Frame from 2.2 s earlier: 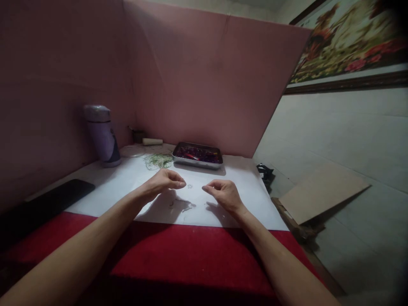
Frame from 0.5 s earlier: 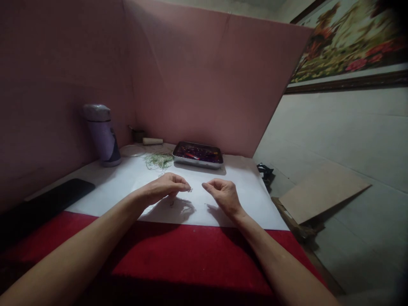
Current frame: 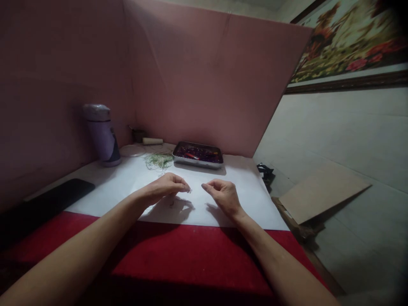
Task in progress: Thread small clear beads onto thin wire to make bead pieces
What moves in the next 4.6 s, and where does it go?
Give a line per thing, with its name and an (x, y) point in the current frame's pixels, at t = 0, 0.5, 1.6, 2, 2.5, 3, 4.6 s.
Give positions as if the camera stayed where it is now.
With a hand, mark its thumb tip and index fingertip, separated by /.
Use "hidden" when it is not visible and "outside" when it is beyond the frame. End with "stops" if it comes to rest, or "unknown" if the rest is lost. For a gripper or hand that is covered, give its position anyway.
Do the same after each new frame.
thin wire with clear bead cluster: (190, 190) (187, 191) (192, 190) (192, 188) (192, 188) (195, 188) (175, 171)
left hand: (190, 190)/(190, 193) (186, 190)/(186, 193) (191, 189)/(189, 191) (190, 184)/(191, 188) (191, 186)/(190, 189) (193, 187)/(195, 188) (175, 172)/(172, 171)
right hand: (204, 185)/(206, 191) (202, 187)/(202, 192) (196, 191)/(194, 195) (198, 190)/(198, 194) (198, 192)/(198, 195) (198, 187)/(199, 192) unknown

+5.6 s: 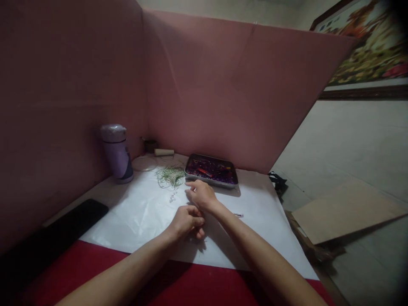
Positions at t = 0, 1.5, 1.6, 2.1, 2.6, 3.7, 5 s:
thin wire with clear bead cluster: (205, 220) (203, 212) (202, 211) (201, 211) (206, 213) (213, 218) (210, 213)
left hand: (205, 220)/(202, 219) (201, 208)/(198, 208) (202, 209)/(199, 208) (202, 209)/(198, 209) (206, 212)/(202, 210) (209, 219)/(209, 211) (209, 217)/(208, 215)
right hand: (188, 190)/(185, 185) (243, 198)/(244, 207) (248, 194)/(246, 204) (256, 190)/(253, 190) (238, 197)/(237, 198) (220, 217)/(214, 220) (219, 217)/(213, 216)

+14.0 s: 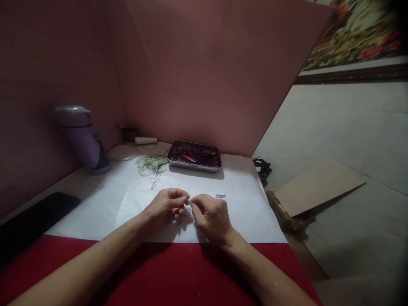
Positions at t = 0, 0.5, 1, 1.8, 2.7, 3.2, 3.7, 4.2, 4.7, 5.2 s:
right hand: (196, 204)/(192, 206) (192, 203)/(188, 203) (193, 203)/(189, 203) (194, 200)/(192, 202) (194, 202)/(191, 201) (194, 202)/(192, 198) (197, 200)/(192, 200) stops

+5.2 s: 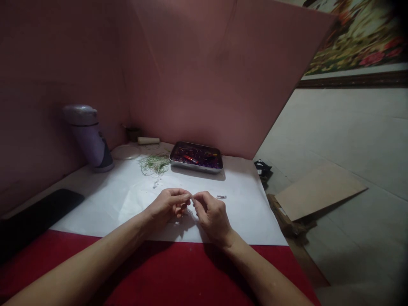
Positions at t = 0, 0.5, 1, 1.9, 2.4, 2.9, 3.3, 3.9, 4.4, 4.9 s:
thin wire with clear bead cluster: (192, 196) (192, 196) (191, 198) (192, 197) (190, 195) (191, 191) (189, 195) (186, 198) (186, 179) (189, 181)
left hand: (192, 196)/(190, 199) (191, 195)/(191, 200) (192, 195)/(191, 203) (192, 195)/(190, 200) (182, 183)/(182, 187) (180, 182)/(177, 186) (178, 181)/(174, 185) (177, 179)/(172, 183) (165, 171)/(159, 176) (157, 167)/(148, 174)
right hand: (197, 201)/(193, 201) (197, 201)/(194, 201) (196, 202)/(190, 202) (194, 201)/(192, 203) (195, 200)/(192, 202) (209, 189)/(205, 194) (207, 199)/(203, 200) (199, 200)/(201, 204) (212, 183)/(213, 189) (224, 181)/(227, 184)

